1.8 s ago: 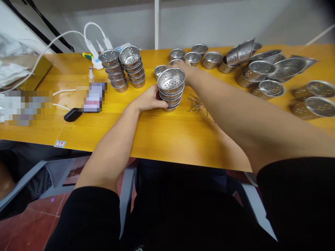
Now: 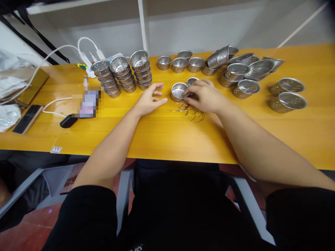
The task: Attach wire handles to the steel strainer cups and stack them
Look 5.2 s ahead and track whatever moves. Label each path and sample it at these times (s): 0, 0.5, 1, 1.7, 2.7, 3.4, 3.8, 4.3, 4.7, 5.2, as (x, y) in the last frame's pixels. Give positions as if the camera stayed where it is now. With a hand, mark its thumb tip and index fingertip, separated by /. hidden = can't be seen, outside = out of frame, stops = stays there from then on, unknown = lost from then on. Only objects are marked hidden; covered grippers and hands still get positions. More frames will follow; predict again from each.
steel strainer cup: (179, 91) (169, 94) (164, 91) (163, 92) (168, 95) (164, 94) stops
steel strainer cup: (193, 82) (193, 82) (193, 82) (193, 82) (193, 82) (193, 82) (187, 84) (187, 79) (173, 95) (172, 91)
left hand: (165, 102)/(164, 86) (171, 106)/(171, 86) (167, 103)/(164, 83) (172, 104)/(166, 85) (175, 110)/(173, 85) (167, 101)/(161, 87) (166, 102)/(161, 85) (171, 104)/(167, 78) (180, 111)/(177, 85) (171, 99)/(171, 84)
right hand: (184, 99)/(181, 97) (179, 100)/(169, 99) (182, 96)/(174, 83) (176, 100)/(163, 95) (170, 106)/(174, 101) (179, 118)/(182, 115) (181, 98)/(180, 86) (179, 91)/(183, 88) (174, 98)/(177, 99) (178, 102)/(175, 93)

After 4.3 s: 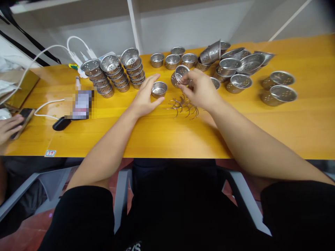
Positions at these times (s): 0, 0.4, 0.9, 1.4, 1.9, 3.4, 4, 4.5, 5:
steel strainer cup: (180, 76) (167, 92) (165, 89) (163, 91) (158, 85) (159, 85) (158, 84) (158, 84) hidden
steel strainer cup: (214, 84) (214, 84) (214, 84) (214, 84) (214, 84) (214, 84) (200, 75) (167, 93) (164, 90)
left hand: (165, 102)/(161, 76) (174, 109)/(170, 83) (164, 97)/(165, 82) (163, 98)/(165, 82) (154, 92)/(155, 79) (164, 98)/(154, 78) (165, 98)/(155, 68) (177, 108)/(174, 82) (171, 107)/(168, 78)
right hand: (172, 89)/(177, 86) (166, 96)/(170, 97) (170, 100)/(168, 91) (167, 103)/(169, 99) (174, 93)/(175, 88) (172, 95)/(170, 78) (193, 85)/(198, 84) (165, 101)/(169, 100) (172, 96)/(166, 82)

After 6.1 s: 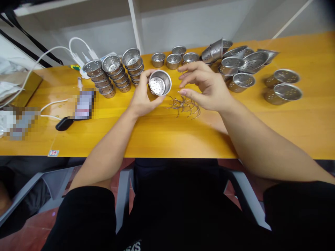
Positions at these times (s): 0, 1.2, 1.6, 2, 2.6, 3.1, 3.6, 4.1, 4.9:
steel strainer cup: (160, 84) (161, 81) (161, 81) (160, 76) stops
steel strainer cup: (242, 82) (242, 82) (242, 82) (242, 82) (235, 82) (166, 85) stops
left hand: (164, 99)/(157, 71) (164, 91)/(157, 78) (164, 90)/(157, 78) (164, 95)/(154, 77) (153, 85)/(147, 74) (171, 106)/(165, 74) (168, 105)/(166, 75) (165, 102)/(163, 72) (166, 100)/(167, 75)
right hand: (179, 96)/(176, 90) (168, 102)/(162, 79) (167, 102)/(162, 81) (200, 75)/(202, 72) (214, 85)/(235, 82) (172, 98)/(167, 99) (169, 106)/(159, 94) (173, 96)/(167, 78) (170, 98)/(173, 93)

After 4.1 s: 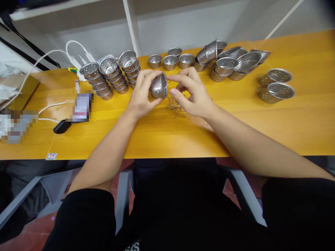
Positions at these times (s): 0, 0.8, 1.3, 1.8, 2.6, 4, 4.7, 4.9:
steel strainer cup: (159, 86) (162, 87) (153, 79) (154, 78) (155, 76) stops
steel strainer cup: (226, 66) (226, 66) (226, 66) (226, 66) (226, 66) (224, 61) (164, 88) (162, 89)
left hand: (163, 103)/(160, 73) (163, 101)/(164, 76) (159, 96)/(149, 67) unknown
right hand: (169, 97)/(164, 79) (167, 99)/(170, 94) (178, 87)/(171, 84) (168, 104)/(168, 97) (162, 102)/(159, 72) (210, 66)/(223, 69) (166, 109)/(172, 103) (168, 109)/(170, 101)

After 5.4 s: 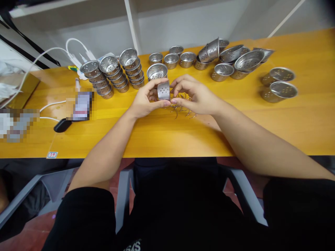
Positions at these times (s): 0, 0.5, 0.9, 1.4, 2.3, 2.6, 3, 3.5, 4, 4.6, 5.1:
steel strainer cup: (164, 91) (165, 93) (163, 96) (148, 66) (156, 70) (156, 70) (158, 69) (153, 56) stops
steel strainer cup: (155, 59) (155, 59) (155, 59) (155, 59) (155, 59) (155, 59) (155, 59) hidden hidden hidden (173, 74)
left hand: (168, 104)/(168, 81) (167, 111)/(168, 83) (165, 114)/(166, 88) (153, 84)/(133, 47) (159, 78)/(148, 57) (159, 78)/(150, 60) (161, 77)/(148, 63) (159, 88)/(158, 90) (157, 90)/(157, 91) (159, 96)/(160, 96) (163, 101)/(167, 91)
right hand: (170, 105)/(172, 99) (170, 107)/(176, 101) (174, 103)/(179, 98) (172, 99)/(170, 85) (163, 100)/(160, 64) (163, 99)/(160, 65) (162, 99)/(161, 65) (163, 108)/(158, 89) (166, 88)/(164, 82) (165, 72)/(163, 61) (175, 81)/(177, 78)

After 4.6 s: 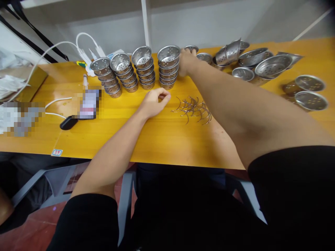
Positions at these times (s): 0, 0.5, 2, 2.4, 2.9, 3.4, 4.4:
steel strainer cup: hidden (184, 74) (172, 90) (171, 93) (173, 95) (169, 94) (186, 83)
left hand: (168, 97)/(170, 98) (172, 103)/(177, 92) (179, 105)/(174, 78) (177, 109)/(173, 84) (177, 112)/(176, 84) (176, 106)/(172, 82) (172, 101)/(170, 87)
right hand: (175, 72)/(174, 60) (186, 82)/(187, 79) (175, 103)/(172, 101) (178, 104)/(174, 99) (177, 108)/(179, 102) (180, 96)/(180, 92) (186, 90)/(188, 88)

